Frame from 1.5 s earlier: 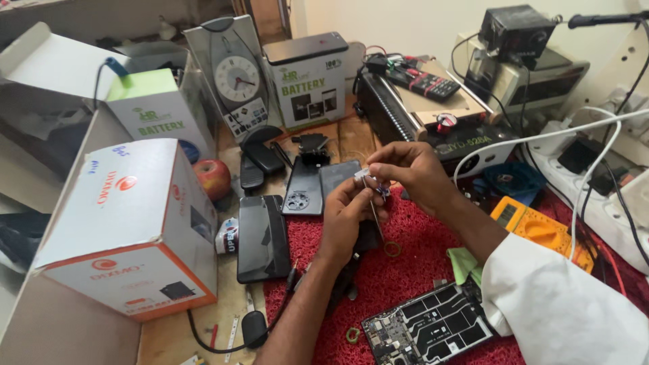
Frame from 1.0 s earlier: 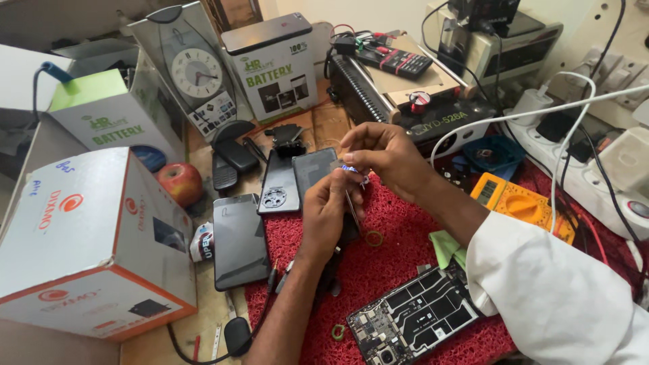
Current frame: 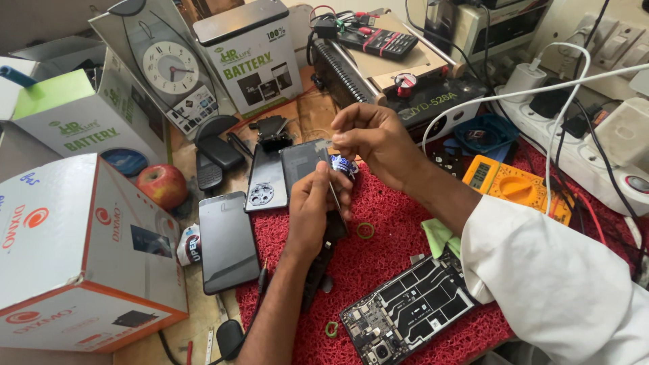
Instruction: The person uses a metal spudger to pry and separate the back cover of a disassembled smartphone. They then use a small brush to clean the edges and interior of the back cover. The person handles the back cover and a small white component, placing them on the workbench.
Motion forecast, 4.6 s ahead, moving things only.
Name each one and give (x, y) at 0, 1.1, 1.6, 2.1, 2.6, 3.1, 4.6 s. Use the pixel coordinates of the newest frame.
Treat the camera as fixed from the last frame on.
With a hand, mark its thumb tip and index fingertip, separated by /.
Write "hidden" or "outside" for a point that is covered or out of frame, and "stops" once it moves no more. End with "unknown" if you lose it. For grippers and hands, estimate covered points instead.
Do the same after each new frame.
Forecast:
black phone back cover: (307, 169) (303, 175) (300, 177) (296, 173) (297, 168) (295, 169) (292, 170)
metal tweezers: (336, 200) (339, 200) (336, 207) (329, 196) (336, 195) (337, 201) (331, 184)
small white component: (331, 148) (325, 160) (328, 154) (327, 156) (326, 158) (324, 160) (333, 142)
left hand: (320, 166)/(347, 187) (326, 161)/(350, 190) (323, 159)/(346, 196) (314, 168)/(343, 183) (334, 171)/(348, 182) (341, 172)/(351, 177) (341, 169)/(347, 172)
right hand: (340, 137)/(338, 128) (335, 150)/(333, 145) (333, 150)/(333, 144) (337, 138)/(334, 130) (335, 147)/(329, 136) (338, 149)/(330, 138) (338, 128)/(336, 125)

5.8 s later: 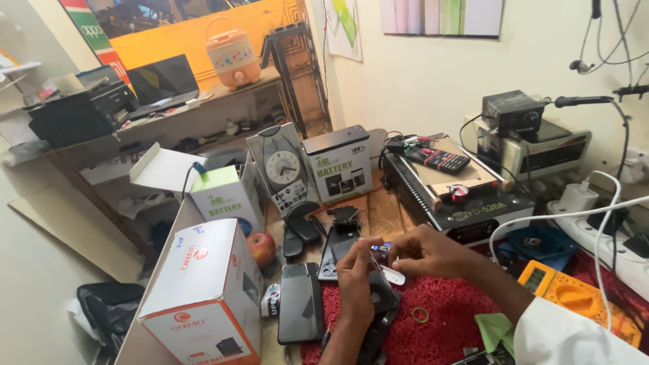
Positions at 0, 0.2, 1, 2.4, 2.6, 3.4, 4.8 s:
black phone back cover: (379, 276) (378, 274) (371, 262) (354, 235) (348, 177) outside outside
small white component: (410, 276) (411, 282) (427, 323) stops
left hand: (362, 242)/(380, 244) (359, 243)/(379, 243) (358, 238)/(375, 231) (322, 239)/(321, 232) (320, 167)/(311, 166) unknown
right hand: (398, 267)/(395, 269) (406, 269)/(401, 274) (375, 267)/(375, 260) outside outside outside unknown

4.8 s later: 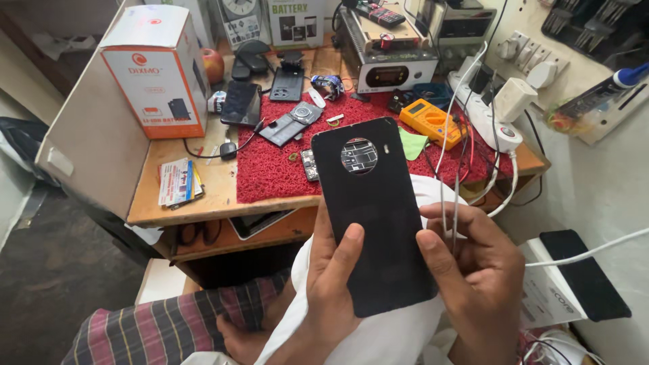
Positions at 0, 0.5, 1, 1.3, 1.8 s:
black phone back cover: (374, 216) (388, 220) stops
metal tweezers: (450, 213) (476, 210) (461, 225) (470, 228) (471, 230)
left hand: (357, 234)/(350, 183) (377, 245)/(372, 197) (386, 249)/(370, 195) (383, 248)/(361, 195) (383, 245)/(354, 199)
right hand: (425, 236)/(428, 215) (439, 232)/(442, 227) (430, 229)/(437, 233) (434, 232)/(438, 236) (436, 230)/(441, 231)

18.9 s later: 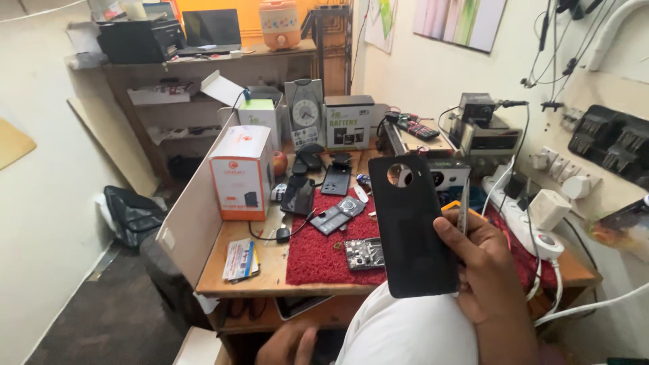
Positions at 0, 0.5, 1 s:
black phone back cover: (413, 225) (372, 254) (373, 264)
metal tweezers: (463, 206) (418, 220) (419, 232)
right hand: (440, 228)/(439, 223) (409, 244)/(406, 228) (424, 254)/(425, 233)

